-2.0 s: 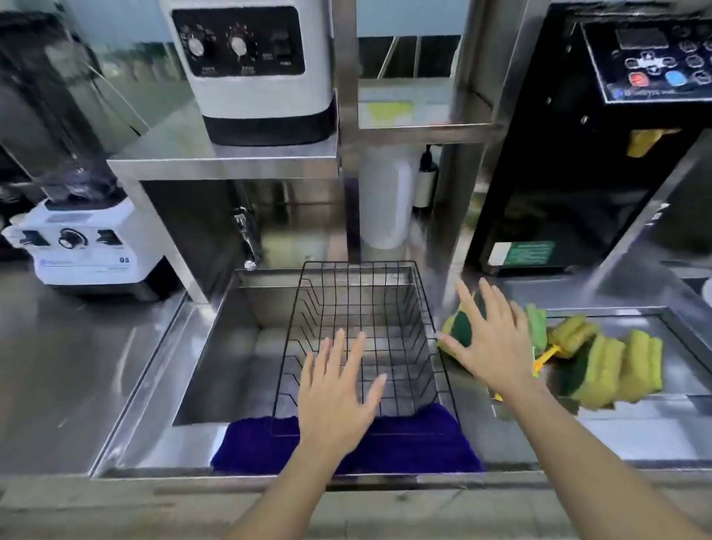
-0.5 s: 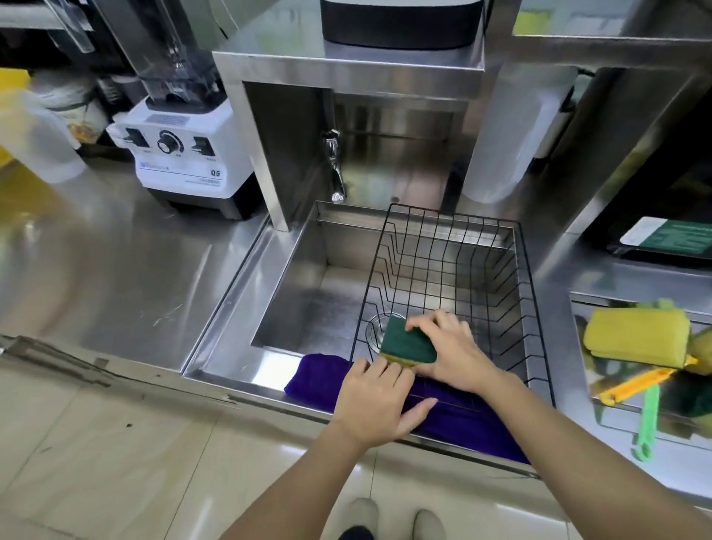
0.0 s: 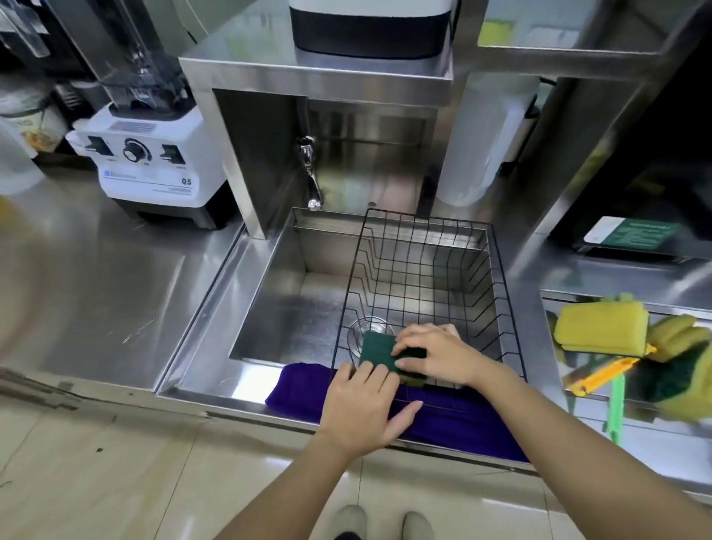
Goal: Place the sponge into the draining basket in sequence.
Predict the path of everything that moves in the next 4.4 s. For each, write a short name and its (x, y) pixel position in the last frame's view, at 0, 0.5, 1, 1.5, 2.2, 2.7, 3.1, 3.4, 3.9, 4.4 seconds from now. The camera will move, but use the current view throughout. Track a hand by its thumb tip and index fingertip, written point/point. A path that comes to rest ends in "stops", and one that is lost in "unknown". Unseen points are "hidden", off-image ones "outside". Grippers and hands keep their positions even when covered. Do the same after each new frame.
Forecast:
yellow and dark green sponge: (602, 327) (596, 325) (602, 283) (458, 270) (408, 297) (394, 314) stops
yellow and green sponge: (685, 382) (685, 382) (685, 382) (685, 382) (685, 382) (685, 382) (685, 382) (685, 382) (685, 382) outside
left hand: (416, 393)/(388, 381) (485, 416)/(461, 390) (486, 418)/(461, 390) (419, 401)/(393, 371) (406, 395)/(386, 369) (407, 395)/(386, 371) (440, 411)/(414, 390) (509, 438)/(483, 412) (532, 429)/(510, 394) (518, 429)/(492, 405)
right hand: (394, 359)/(387, 352) (592, 303)/(633, 297) (594, 279)/(629, 279) (477, 294)/(471, 257) (427, 304)/(424, 282) (408, 320)/(412, 303) (440, 314)/(445, 302) (553, 301)/(544, 292) (678, 373)/outside outside

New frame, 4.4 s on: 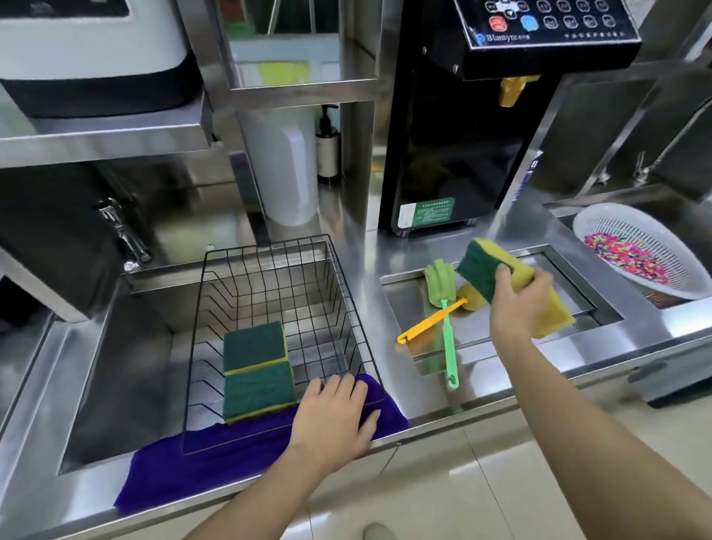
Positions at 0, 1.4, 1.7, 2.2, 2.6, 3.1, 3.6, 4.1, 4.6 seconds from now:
yellow and green sponge: (493, 271) (250, 310) stops
yellow and green sponge: (554, 314) (554, 314) (554, 314) (554, 314) (554, 314) (554, 314) (532, 303) (486, 243) (341, 242)
left hand: (376, 408)/(357, 396) (284, 420)/(268, 406) (283, 419)/(267, 408) (334, 424)/(315, 399) (393, 404)/(369, 391) (388, 400)/(363, 389) (391, 401)/(367, 391) (377, 403)/(359, 387) (296, 415)/(277, 408)
right hand: (504, 265)/(515, 274) (265, 289)/(280, 291) (262, 304)/(272, 303) (315, 289)/(320, 284) (453, 277)/(460, 266) (518, 337)/(561, 313) (524, 332)/(543, 317) (497, 247)/(507, 257) (361, 240)/(351, 242)

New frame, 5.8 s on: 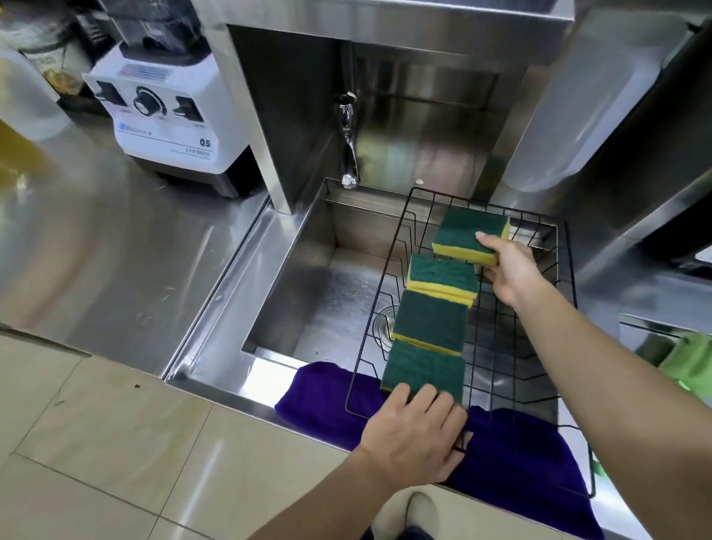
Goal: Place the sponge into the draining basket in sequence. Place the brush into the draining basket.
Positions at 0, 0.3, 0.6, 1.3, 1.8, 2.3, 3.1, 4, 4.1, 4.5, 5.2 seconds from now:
yellow and green sponge: (471, 235) (471, 235) (462, 240) (453, 252) (446, 248) stops
yellow sponge brush with orange handle: outside outside outside outside outside outside outside (504, 307) (491, 307) (481, 305) (501, 312)
left hand: (462, 425)/(444, 410) (462, 426)/(444, 411) (460, 421)/(441, 412) (459, 421)/(441, 414) (458, 425)/(440, 414) (495, 460)/(478, 419) (542, 477)/(516, 439) (482, 456)/(471, 418) (478, 453)/(471, 418) (478, 455)/(471, 420) (552, 486)/(520, 446)
right hand: (472, 237)/(476, 237) (473, 234)/(487, 229) (458, 246)/(459, 249) (459, 255)/(471, 253) (468, 269)/(469, 255) (627, 302)/(614, 297) outside (493, 313)/(497, 286) (480, 317)/(486, 286) (461, 332)/(482, 298) (671, 357)/(677, 350)

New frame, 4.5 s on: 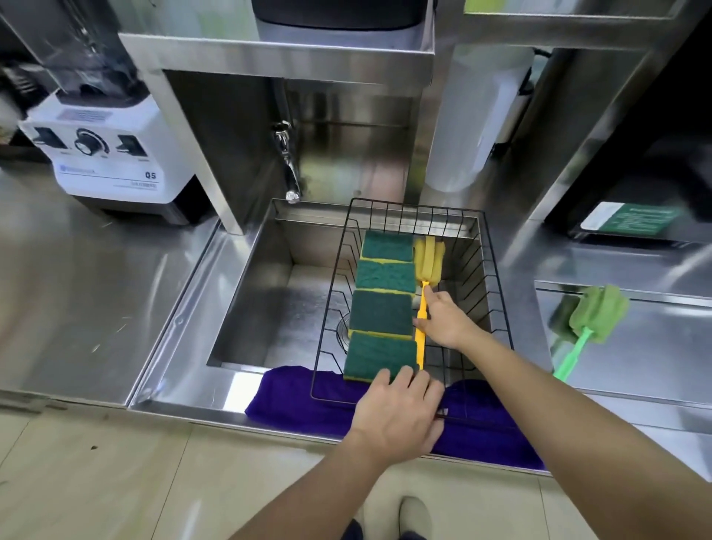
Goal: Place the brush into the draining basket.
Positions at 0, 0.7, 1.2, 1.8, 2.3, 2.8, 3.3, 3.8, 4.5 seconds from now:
yellow sponge brush with orange handle: (425, 292) (442, 294) (442, 294) (442, 294) (442, 294) (442, 294) (439, 299) (438, 303) (427, 303)
green sponge brush: (586, 333) (586, 333) (579, 343) (539, 256) (466, 286) (473, 295) (473, 295) (469, 299) (467, 301)
left hand: (437, 419)/(426, 390) (497, 429)/(470, 404) (497, 422)/(481, 384) (483, 437)/(469, 404) (490, 441)/(472, 406) (457, 290)/(444, 286) (454, 283)/(464, 230) (451, 288)/(461, 231) (429, 285)/(443, 254)
right hand: (411, 318)/(426, 286) (571, 306)/(577, 300) (567, 345)/(570, 350) (521, 258)/(527, 267) (458, 294)/(465, 298) (475, 303)/(469, 309) (471, 304)/(469, 310) (458, 261)/(487, 254) (461, 263)/(481, 259)

